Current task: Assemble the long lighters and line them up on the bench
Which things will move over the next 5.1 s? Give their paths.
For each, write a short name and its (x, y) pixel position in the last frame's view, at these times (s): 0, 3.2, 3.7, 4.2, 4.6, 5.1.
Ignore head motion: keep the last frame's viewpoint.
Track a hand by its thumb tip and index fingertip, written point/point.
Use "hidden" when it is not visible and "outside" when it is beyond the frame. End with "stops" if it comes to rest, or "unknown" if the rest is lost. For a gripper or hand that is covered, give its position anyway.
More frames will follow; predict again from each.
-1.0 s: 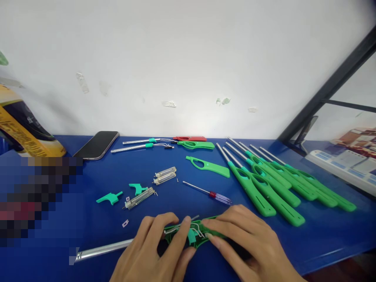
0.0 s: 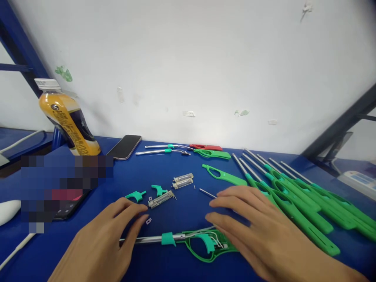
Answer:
green long lighter: (197, 240) (197, 240) (202, 240) (212, 240) (214, 241) (215, 244)
clear fuel tank: (183, 184) hidden hidden (251, 224) (240, 227) (238, 234)
small metal clip: (149, 221) hidden hidden (237, 215) (225, 219) hidden

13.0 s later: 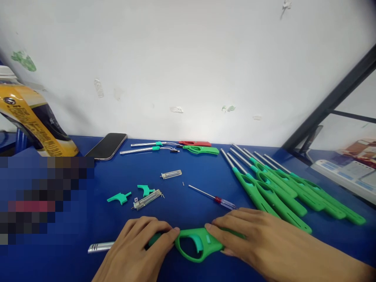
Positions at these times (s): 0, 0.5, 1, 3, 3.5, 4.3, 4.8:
green long lighter: (187, 241) (188, 241) (187, 241) (191, 255) (182, 242) (171, 236) (178, 236)
green lighter cover half: (207, 240) (207, 241) (206, 241) (213, 255) hidden hidden hidden
tiny screw: (183, 183) (183, 183) (183, 183) (183, 183) (183, 183) (183, 183) (190, 187)
right hand: (228, 248)/(208, 233) (223, 244)/(205, 230) (228, 257)/(203, 230) (224, 275)/(206, 238) (219, 248)/(207, 228) (181, 186)/(189, 185) (191, 191)/(199, 197)

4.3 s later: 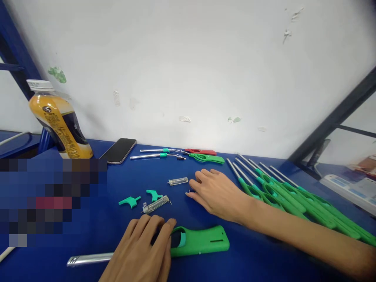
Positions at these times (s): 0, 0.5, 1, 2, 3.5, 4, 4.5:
green long lighter: (179, 243) (185, 243) (181, 243) (173, 242) (171, 242) (162, 239) (161, 240)
screwdriver with red and clear handle: (224, 209) (224, 209) (224, 209) (224, 209) (227, 213) (235, 205) (250, 205)
tiny screw: (189, 190) (198, 194) (222, 230) (219, 232) hidden hidden hidden
left hand: (162, 237)/(177, 221) (173, 249)/(185, 224) unknown
right hand: (188, 193)/(195, 192) (198, 199)/(206, 205) (221, 224)/(232, 240) (220, 228)/(234, 242) (227, 221)/(237, 237) (241, 208)/(239, 205) (251, 196)/(244, 198)

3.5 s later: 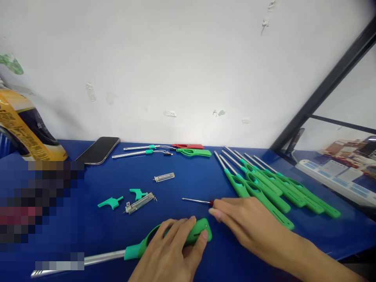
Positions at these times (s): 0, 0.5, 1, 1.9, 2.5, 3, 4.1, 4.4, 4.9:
green long lighter: (156, 239) (146, 238) (145, 238) (144, 239) stops
screwdriver with red and clear handle: (210, 204) (218, 196) (227, 195) (210, 211) (208, 209) (207, 207) (210, 210) (210, 211) (209, 206)
left hand: (197, 255)/(207, 231) (183, 256)/(196, 232) unknown
right hand: (211, 211)/(220, 225) (224, 198)/(223, 195) (228, 186)/(222, 189) (207, 214)/(201, 193) (216, 203)/(198, 192) (211, 206)/(195, 184) (215, 208)/(192, 190) (215, 208)/(195, 186) (217, 199)/(195, 190)

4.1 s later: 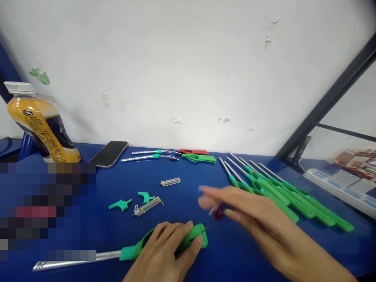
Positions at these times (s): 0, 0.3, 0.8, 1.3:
left hand: (189, 255)/(201, 240) (186, 253)/(202, 238) (184, 249)/(202, 238) (183, 249)/(201, 237)
right hand: (223, 213)/(201, 195) (223, 213)/(203, 190) (224, 205)/(204, 195) (217, 204)/(208, 193)

